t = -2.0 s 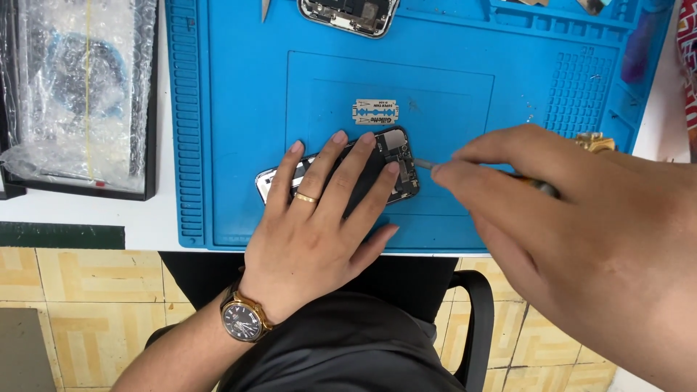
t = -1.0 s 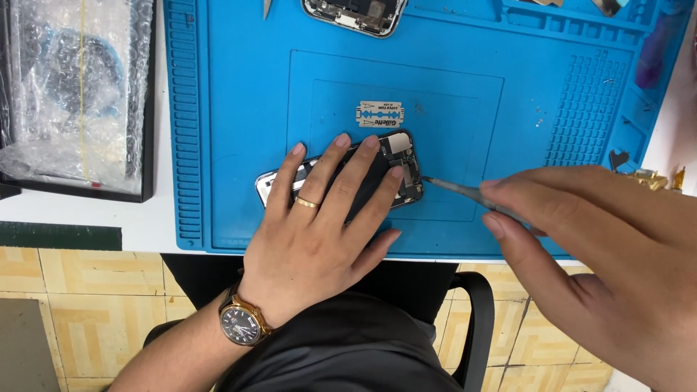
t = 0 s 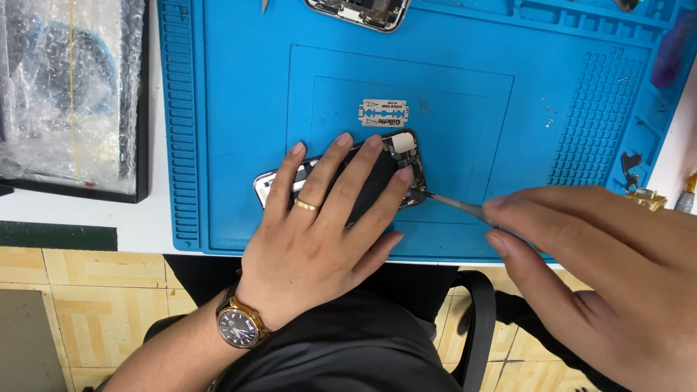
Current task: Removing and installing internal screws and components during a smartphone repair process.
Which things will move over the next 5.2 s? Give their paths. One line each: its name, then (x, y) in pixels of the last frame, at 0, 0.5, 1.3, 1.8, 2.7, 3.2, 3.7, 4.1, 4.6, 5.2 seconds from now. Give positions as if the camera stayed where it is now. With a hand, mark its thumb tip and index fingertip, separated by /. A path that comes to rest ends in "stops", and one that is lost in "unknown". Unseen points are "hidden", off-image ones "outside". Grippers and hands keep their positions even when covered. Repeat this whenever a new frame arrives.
grey and yellow precision screwdriver: (517, 229) (515, 228) (517, 239) (508, 229) (527, 185) (522, 186) (522, 187) (514, 244) (507, 236) (489, 254)
right hand: (500, 264)/(484, 206) (499, 258)/(489, 208) (487, 286)/(472, 221) (487, 266)/(451, 202) (521, 194)/(519, 171) (520, 195)/(515, 170) (530, 206)/(530, 172) (514, 277)/(518, 223) (487, 271)/(498, 227) (436, 341)/(443, 232)

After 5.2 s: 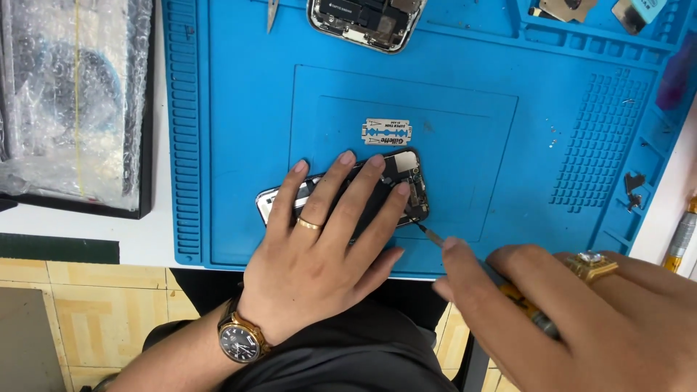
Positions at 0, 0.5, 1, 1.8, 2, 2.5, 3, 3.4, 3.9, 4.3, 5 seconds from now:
black smartphone display assembly: (343, 201) (338, 203) (337, 198) (344, 194) (345, 195) (346, 191) (344, 195) (344, 195) (356, 190) (362, 211) (390, 293)
grey and yellow precision screwdriver: (488, 275) (502, 266) (507, 266) (519, 204) (518, 206) (581, 197) (548, 197) (548, 196) (598, 186) (591, 171) (586, 179)
left hand: (406, 247)/(405, 186) (402, 254)/(400, 187) (401, 249)/(399, 184) (407, 240)/(414, 179) (408, 239)/(412, 179) (409, 237)/(409, 178) (409, 236)/(412, 183) (408, 239)/(407, 182) (388, 227)/(376, 168) (387, 242)/(396, 141) (394, 276)/(390, 241)
right hand: (433, 361)/(442, 252) (474, 299)/(441, 230) (499, 290)/(483, 252) (525, 195)/(529, 169) (526, 197)/(529, 172) (600, 193)/(613, 177) (549, 179)/(573, 178) (545, 179)/(570, 178) (591, 198)/(619, 179) (594, 241)/(607, 225) outside

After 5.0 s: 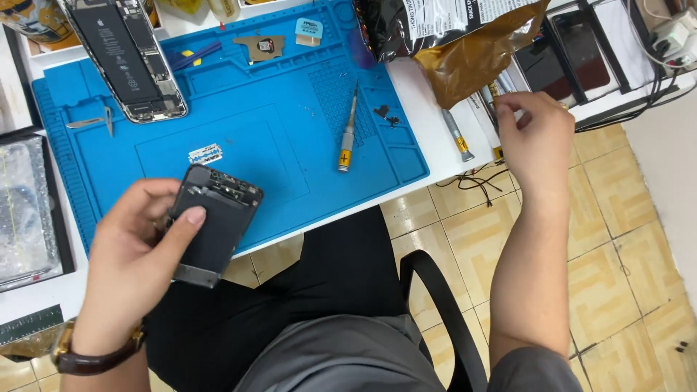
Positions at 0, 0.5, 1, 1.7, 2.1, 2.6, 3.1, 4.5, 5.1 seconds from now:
black smartphone display assembly: (213, 229) (236, 261) (230, 235) (229, 225) (226, 223) stops
metal tweezers with orange taped end: (490, 112) (495, 109) (503, 99) (490, 195) (361, 230) (340, 237) (336, 247) stops
left hand: (199, 212)/(192, 196) (231, 254)/(228, 222) (245, 232)/(238, 191) (265, 250)/(242, 180) (265, 240)/(236, 185) (259, 240)/(241, 187) (264, 237)/(239, 197) stops
right hand: (508, 108)/(497, 101) (502, 97)/(493, 100) (499, 91)/(499, 97) (494, 202)/(483, 192) (343, 229)/(358, 219) (325, 240)/(333, 227) (326, 249)/(325, 234) (327, 248)/(324, 237) (325, 252)/(323, 240)

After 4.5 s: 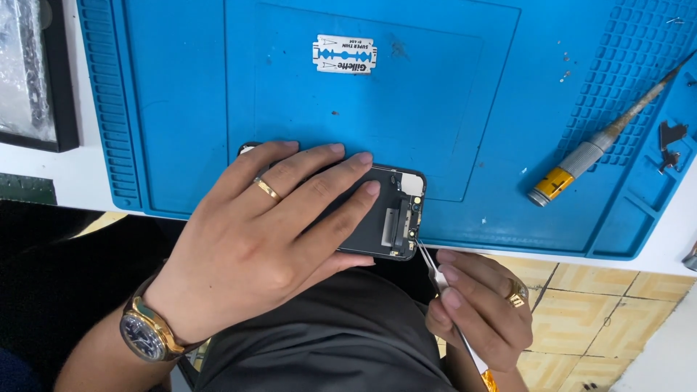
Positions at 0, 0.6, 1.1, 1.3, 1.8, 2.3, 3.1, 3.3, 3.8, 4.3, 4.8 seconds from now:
metal tweezers with orange taped end: (460, 327) (456, 324) (448, 312) (445, 308) (442, 302) (438, 299) (500, 332) (510, 360) (430, 328) (469, 301) (463, 313)
left hand: (373, 256)/(370, 188) (376, 257)/(370, 188) (378, 259)/(370, 188) (376, 261)/(369, 188) (376, 262)/(370, 186) (379, 262)/(372, 187) (372, 246)/(370, 188) (371, 244)/(370, 187) (386, 257)/(380, 197) (379, 246)/(376, 189) (407, 243)/(411, 200)
right hand: (439, 302)/(447, 292) (432, 302)/(442, 293) (427, 295)/(437, 292) (425, 287)/(434, 292) (421, 279)/(431, 289) (417, 274)/(426, 286) (520, 354)/(502, 327) (485, 316)/(456, 304) (403, 281)/(417, 249) (433, 294)/(424, 242) (426, 301)/(418, 247)

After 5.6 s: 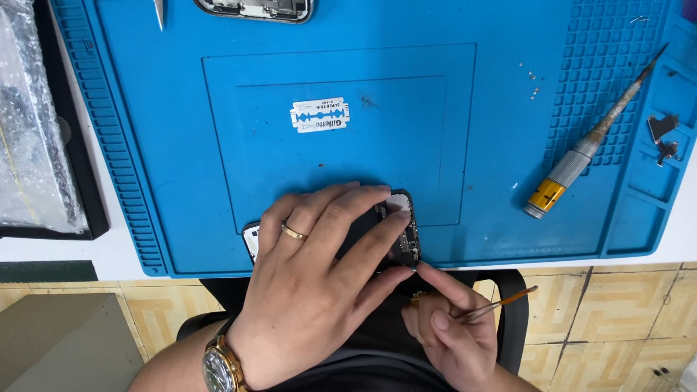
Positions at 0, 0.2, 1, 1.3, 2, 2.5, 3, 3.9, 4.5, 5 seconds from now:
metal tweezers with orange taped end: (470, 315) (470, 321) (540, 326) (473, 314) (453, 308) (449, 313) (449, 312) (447, 311) (448, 309) (457, 306)
left hand: (410, 264)/(403, 215) (409, 265)/(400, 221) (404, 260)/(400, 222) (404, 255)/(398, 220) (402, 249)/(395, 219) (402, 249)/(394, 218) (401, 249)/(395, 216) (403, 251)/(394, 216) (406, 251)/(395, 216) (407, 254)/(398, 215)
right hand: (438, 315)/(426, 263) (436, 317)/(425, 266) (503, 330)/(516, 291) (450, 292)/(454, 265) (432, 289)/(440, 269) (427, 292)/(436, 274) (426, 290)/(436, 273) (427, 295)/(437, 276) (426, 290)/(437, 272) (441, 290)/(449, 268)

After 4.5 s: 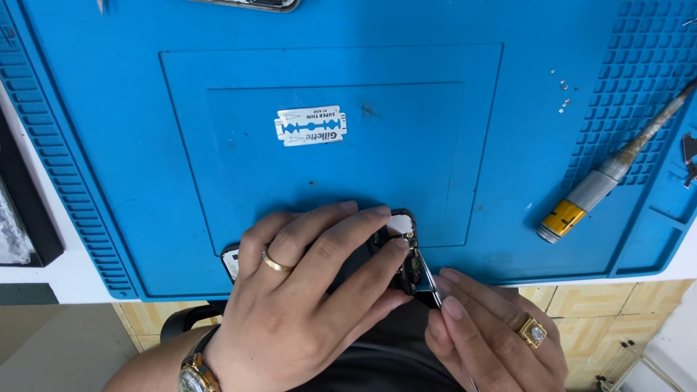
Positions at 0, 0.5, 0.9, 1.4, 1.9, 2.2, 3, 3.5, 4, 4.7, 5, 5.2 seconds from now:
black smartphone display assembly: (323, 264) (324, 262) (323, 255) (329, 255) (330, 255) (329, 254) (330, 253) (330, 254) (335, 284) outside outside outside
metal tweezers with orange taped end: (454, 343) (463, 337) (470, 315) (481, 317) (482, 315) (480, 315) (482, 314) (505, 316) (562, 356) outside outside outside
left hand: (412, 287)/(400, 246) (413, 288)/(403, 245) (411, 276)/(406, 234) (415, 275)/(413, 238) (418, 273)/(413, 238) (415, 270)/(414, 238) (418, 269)/(414, 239) (418, 286)/(415, 225) (350, 334)/(334, 257) outside outside outside
right hand: (429, 317)/(442, 302) (444, 316)/(455, 296) (457, 323)/(463, 282) (465, 349)/(467, 293) (462, 346)/(465, 287) (459, 333)/(464, 287) (454, 343)/(464, 283) (488, 308)/(490, 271) (510, 308)/(513, 277) outside/(518, 370) outside outside

